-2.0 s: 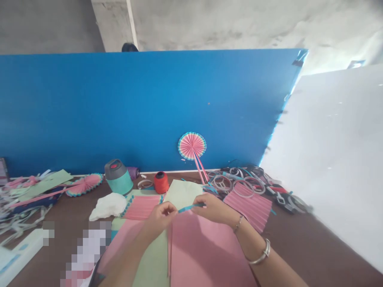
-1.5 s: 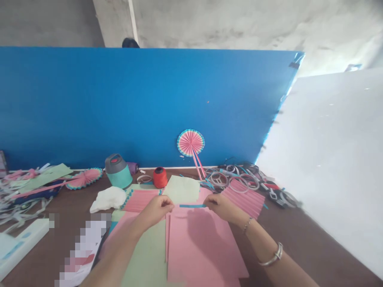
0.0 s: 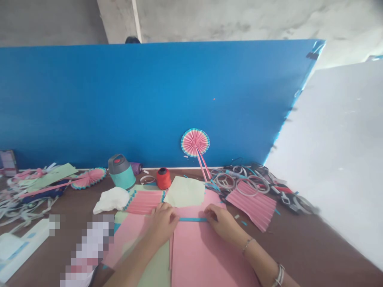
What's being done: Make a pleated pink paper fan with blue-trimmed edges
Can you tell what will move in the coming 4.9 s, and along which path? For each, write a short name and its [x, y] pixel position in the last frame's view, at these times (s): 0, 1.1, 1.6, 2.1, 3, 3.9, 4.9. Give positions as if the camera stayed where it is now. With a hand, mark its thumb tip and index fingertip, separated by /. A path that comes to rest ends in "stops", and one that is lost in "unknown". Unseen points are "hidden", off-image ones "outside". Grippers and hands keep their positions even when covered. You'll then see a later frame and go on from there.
long blue paper strip: [191, 220] [192, 220] [191, 220] [191, 221] [200, 220] [183, 222] [182, 221]
flat pink paper sheet: [205, 255] [205, 255] [205, 255] [205, 255] [206, 255] [191, 250] [192, 254]
short blue paper strip: hidden hidden hidden hidden hidden [210, 183] [207, 219]
left hand: [176, 216]/[176, 222] [175, 217]/[174, 223] [174, 217]/[174, 223] [173, 218]/[173, 218] [199, 240]/[205, 228] [189, 240]/[199, 237] [188, 242]/[198, 237]
right hand: [209, 215]/[206, 216] [211, 218]/[206, 214] [212, 218]/[206, 214] [213, 219]/[206, 213] [221, 219]/[209, 209] [215, 184]/[215, 187] [213, 220]/[204, 219]

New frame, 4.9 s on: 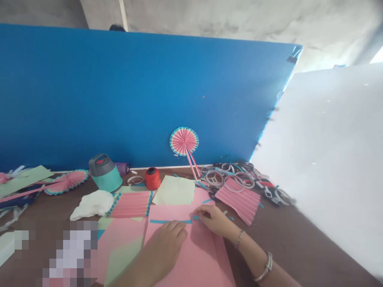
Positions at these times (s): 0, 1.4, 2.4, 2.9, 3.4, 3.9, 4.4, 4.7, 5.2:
long blue paper strip: [171, 222] [169, 222] [169, 222] [170, 222] [169, 222] [169, 222] [168, 222] [166, 215] [143, 234]
flat pink paper sheet: [181, 255] [178, 251] [178, 254] [178, 254] [178, 254] [178, 254] [178, 254] [177, 244] [176, 251]
left hand: [178, 242]/[188, 236] [183, 236]/[191, 228] [189, 235]/[193, 225] [188, 235]/[193, 225] [188, 235]/[193, 225] [188, 236]/[193, 225] [186, 238]/[193, 221] [180, 229]/[184, 209] [176, 219]/[178, 224]
right hand: [202, 218]/[194, 217] [203, 222]/[194, 213] [204, 221]/[195, 213] [204, 220]/[196, 214] [206, 220]/[198, 213] [209, 221]/[203, 215] [208, 218]/[205, 222] [205, 210]/[203, 215] [196, 214]/[192, 215]

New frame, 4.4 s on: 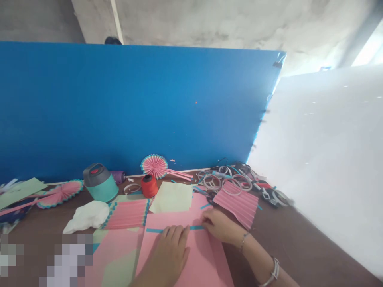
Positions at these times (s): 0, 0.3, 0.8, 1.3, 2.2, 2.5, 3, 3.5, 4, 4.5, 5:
long blue paper strip: [166, 230] [163, 223] [139, 245] [142, 243] [153, 233] [173, 216] [171, 220] [166, 230] stops
flat pink paper sheet: [175, 261] [174, 254] [173, 262] [174, 258] [180, 253] [185, 248] [187, 252] [189, 259] stops
short blue paper strip: [198, 227] [193, 218] [187, 223] [185, 222] [187, 220] [200, 212] [204, 217] [210, 224] stops
thin pale green paper strip: hidden hidden hidden hidden hidden hidden hidden hidden [157, 221] [164, 227] [166, 226]
left hand: [185, 247]/[192, 228] [178, 238]/[182, 216] [173, 227]/[176, 233] [173, 226]/[177, 233] [176, 229]/[180, 216] [187, 255]/[192, 249] unknown
right hand: [207, 224]/[204, 229] [203, 216]/[201, 221] [194, 220]/[190, 222] [193, 218]/[194, 227] [197, 220]/[194, 224] [209, 214]/[201, 206] [205, 183]/[201, 185] [198, 181]/[196, 183] [180, 218]/[178, 220] [187, 222]/[180, 224] [186, 223]/[181, 223]

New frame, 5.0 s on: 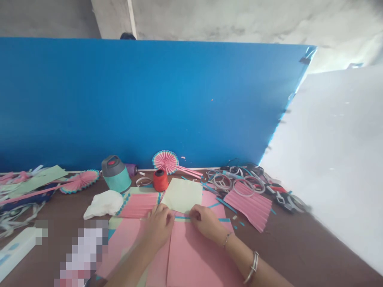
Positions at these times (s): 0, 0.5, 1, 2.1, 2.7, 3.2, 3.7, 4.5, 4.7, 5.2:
thin pale green paper strip: [183, 220] [183, 219] [185, 220] [190, 238] stops
pale green paper square: [183, 195] [183, 195] [183, 195] [199, 200] [176, 204] [169, 195] [168, 193] [179, 189] [183, 185] [174, 203]
dark-handled scissors: hidden hidden hidden hidden [215, 191] [210, 192] [210, 184] [204, 200] [199, 208] [208, 207]
left hand: [170, 215]/[170, 221] [169, 215]/[171, 220] [168, 216]/[173, 218] [170, 205]/[165, 199] [167, 203]/[165, 205] [158, 197]/[158, 197] [158, 196]/[158, 194] [165, 200]/[170, 195] [153, 200]/[172, 192] [164, 201]/[167, 195]
right hand: [196, 219]/[191, 219] [198, 220]/[191, 218] [202, 220]/[198, 214] [205, 200]/[204, 197] [226, 193]/[220, 194] [219, 198]/[216, 196] [212, 189]/[210, 180] [199, 196]/[200, 190] [202, 206]/[193, 201] [203, 204]/[199, 196]

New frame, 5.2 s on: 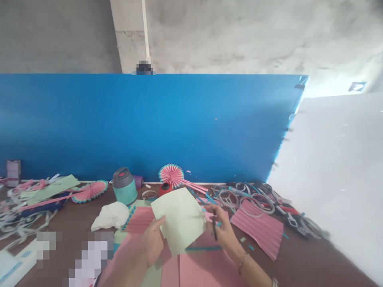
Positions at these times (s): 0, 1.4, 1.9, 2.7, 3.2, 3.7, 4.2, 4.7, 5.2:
pale green paper square: [179, 219] hidden [172, 206] stops
dark-handled scissors: [213, 225] [206, 221] stops
right hand: [208, 222]/[204, 212] [203, 232]/[202, 228] stops

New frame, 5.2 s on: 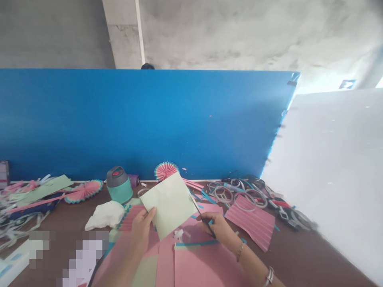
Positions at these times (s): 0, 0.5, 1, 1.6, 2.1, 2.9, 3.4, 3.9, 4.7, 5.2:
pale green paper square: [169, 204] [170, 206] [172, 208] [173, 209] [174, 210] [176, 211] [177, 212] [178, 214] [180, 216] [180, 217]
left hand: [157, 209]/[158, 209] [159, 209]/[160, 210] [159, 210]/[161, 208] [160, 211]/[162, 209] [161, 211]/[162, 210] [162, 211]/[163, 209] [163, 212]/[164, 210] [165, 213]/[166, 212] stops

